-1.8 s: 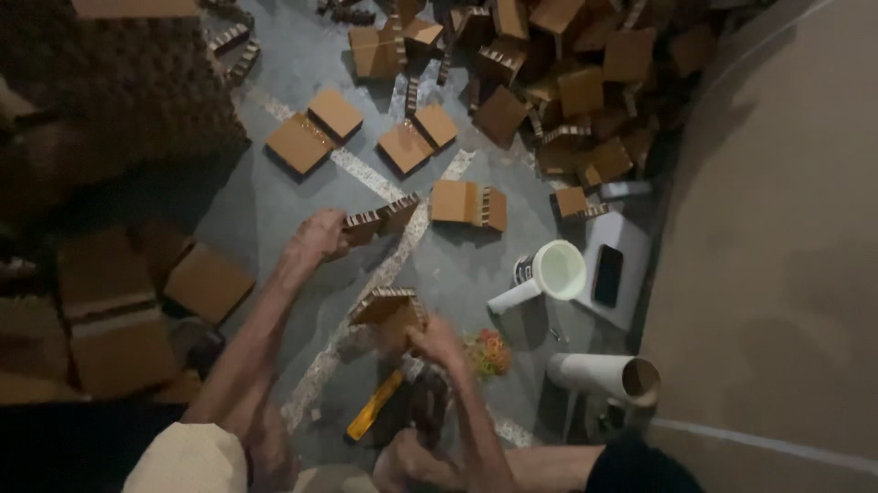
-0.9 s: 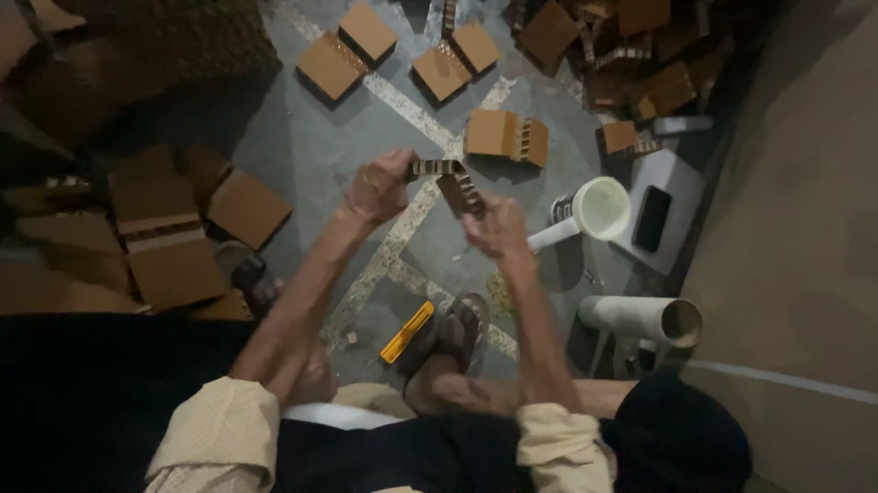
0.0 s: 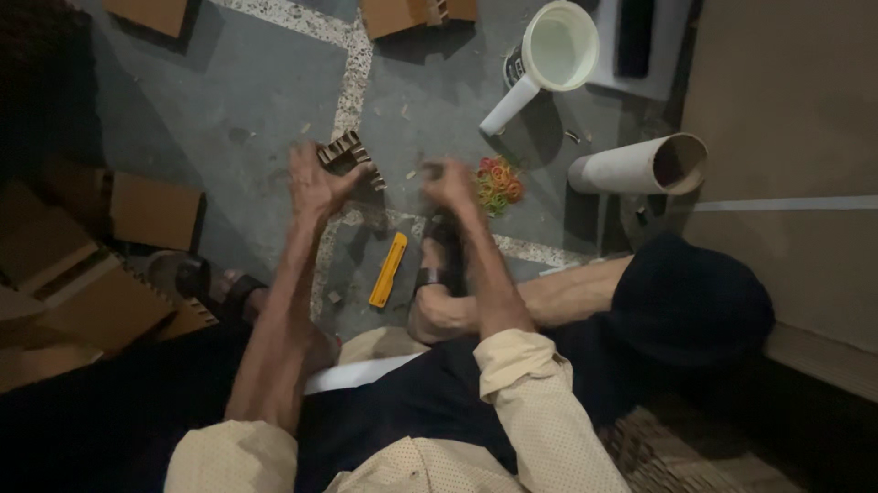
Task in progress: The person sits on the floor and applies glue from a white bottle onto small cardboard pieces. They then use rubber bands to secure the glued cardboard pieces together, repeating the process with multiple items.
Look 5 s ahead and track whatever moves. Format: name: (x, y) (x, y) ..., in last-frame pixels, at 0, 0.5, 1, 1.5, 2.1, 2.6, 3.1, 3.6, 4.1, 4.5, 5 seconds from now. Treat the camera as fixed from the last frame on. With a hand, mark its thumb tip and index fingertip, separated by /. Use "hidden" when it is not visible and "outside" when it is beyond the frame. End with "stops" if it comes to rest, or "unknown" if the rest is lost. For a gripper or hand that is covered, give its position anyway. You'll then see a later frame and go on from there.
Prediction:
folded honeycomb cardboard piece: (351, 155) (353, 159) (352, 150) (353, 162) (345, 158) (359, 142) (381, 138) (365, 143) (391, 165) (387, 164) (378, 165)
folded honeycomb cardboard piece: (148, 14) (148, 14) (148, 14) (148, 14) (148, 14) (148, 14) (148, 14) (148, 14) outside outside (226, 78)
thin rubber band: hidden hidden (473, 174) (389, 163) (361, 157) (359, 161) (372, 145) (365, 148) (390, 170) (383, 169) (375, 161)
left hand: (369, 168)/(318, 146) (369, 170)/(323, 148) (373, 168)/(325, 145) (358, 144)/(330, 119) (306, 166)/(311, 97) (329, 167)/(324, 141) (356, 152)/(349, 128) (337, 145)/(306, 112) outside outside (253, 112)/(234, 84)
right hand: (431, 180)/(428, 166) (471, 191)/(479, 187) (478, 170)/(479, 174) (393, 159)/(398, 155) (400, 177)/(394, 109) (379, 186)/(385, 154) (389, 145)/(397, 145) (381, 147)/(395, 146) (404, 158)/(421, 161) (398, 157)/(416, 157) (394, 157)/(405, 155)

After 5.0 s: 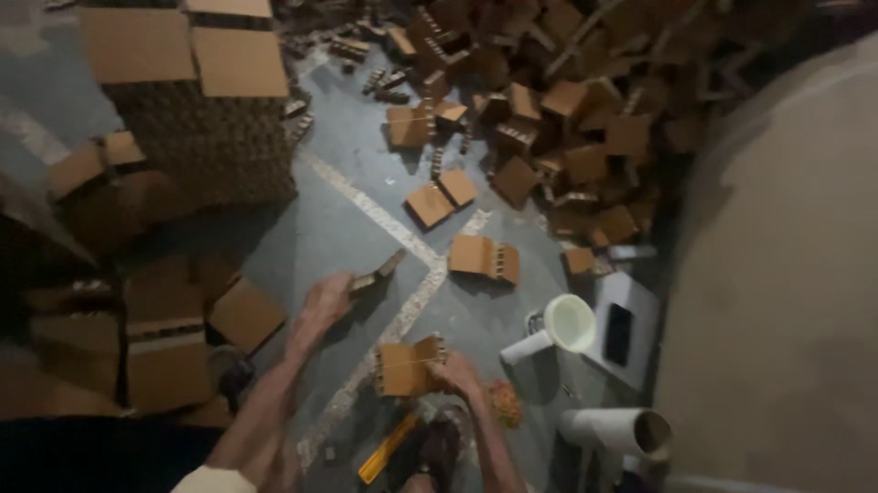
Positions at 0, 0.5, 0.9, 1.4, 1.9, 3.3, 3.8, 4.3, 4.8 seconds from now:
folded honeycomb cardboard piece: (412, 367) (652, 3) hidden hidden hidden hidden hidden hidden hidden
folded honeycomb cardboard piece: (375, 275) (369, 293) (404, 296) (404, 340) (397, 347) (394, 344) stops
thin rubber band: hidden hidden hidden hidden hidden hidden hidden (465, 392) (425, 352)
left hand: (348, 301)/(348, 281) (335, 316)/(345, 295) (357, 307)/(365, 302) (382, 344)/(382, 331) (399, 363)/(373, 334) (403, 358)/(377, 334) (403, 359)/(378, 335) (403, 357)/(379, 332) (406, 353)/(382, 321)
right hand: (428, 364)/(434, 367) (631, 191)/(608, 176) (439, 310)/(442, 273) (402, 370)/(406, 375) (434, 395)/(436, 384) (460, 407)/(467, 414) (469, 402)/(470, 417) (468, 384)/(465, 386) (434, 352)/(432, 347)

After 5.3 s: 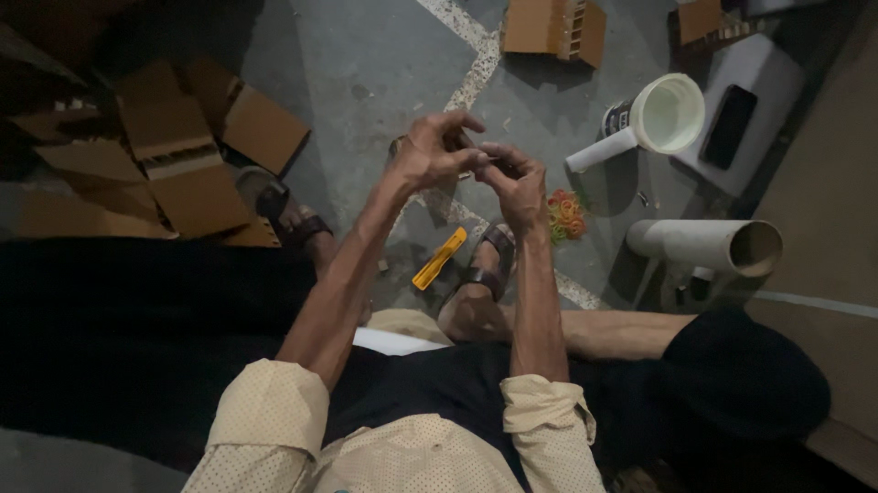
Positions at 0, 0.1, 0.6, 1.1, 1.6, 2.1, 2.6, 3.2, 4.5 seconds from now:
folded honeycomb cardboard piece: (450, 145) (450, 145) (439, 150) (441, 158) (470, 135) (475, 121) (469, 129) (495, 152) (469, 192)
folded honeycomb cardboard piece: (554, 29) (554, 29) (554, 29) (554, 29) (554, 29) (554, 29) (554, 29) (573, 11) (408, 93)
thin rubber band: (477, 160) (475, 159) (436, 160) (457, 151) (479, 142) (465, 121) (460, 128) hidden hidden
left hand: (478, 158)/(477, 133) (471, 156)/(472, 135) (415, 157)/(426, 93) (395, 157)/(417, 134) (448, 131)/(438, 119) (451, 127)/(444, 113) (451, 134)/(440, 111) (527, 38)/outside (374, 146)/(377, 111)
right hand: (481, 163)/(479, 151) (483, 160)/(479, 148) (478, 183)/(485, 109) (457, 197)/(461, 143) (472, 153)/(477, 155) (487, 125)/(481, 131) (480, 137)/(476, 144) (513, 158)/(511, 163) (502, 180)/(512, 191)

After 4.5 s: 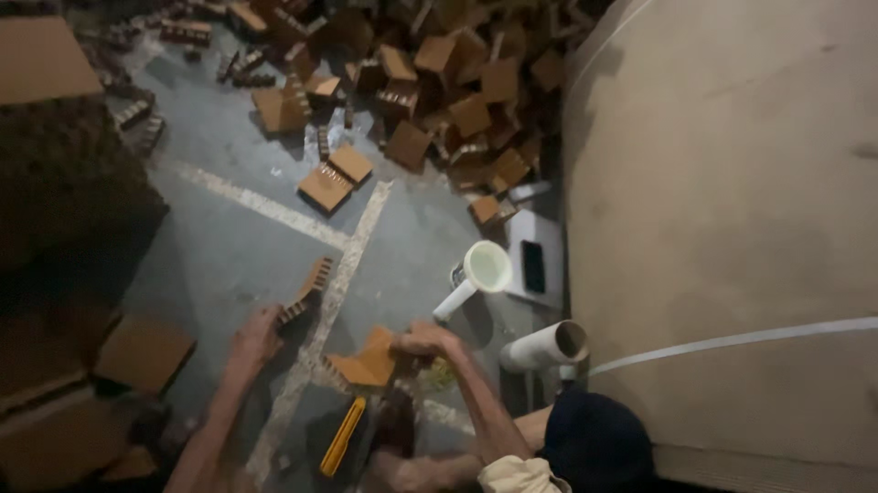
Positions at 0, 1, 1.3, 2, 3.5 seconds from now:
folded honeycomb cardboard piece: (307, 290) (343, 299) (336, 320) stops
left hand: (277, 341)/(279, 310) (319, 305)/(316, 299) (318, 329)/(313, 315) (339, 332)/(307, 316) (344, 332)/(314, 316)
right hand: (396, 343)/(407, 351) (368, 329)/(373, 322) (343, 354)/(360, 358) (430, 347)/(434, 343) (441, 351)/(446, 338)

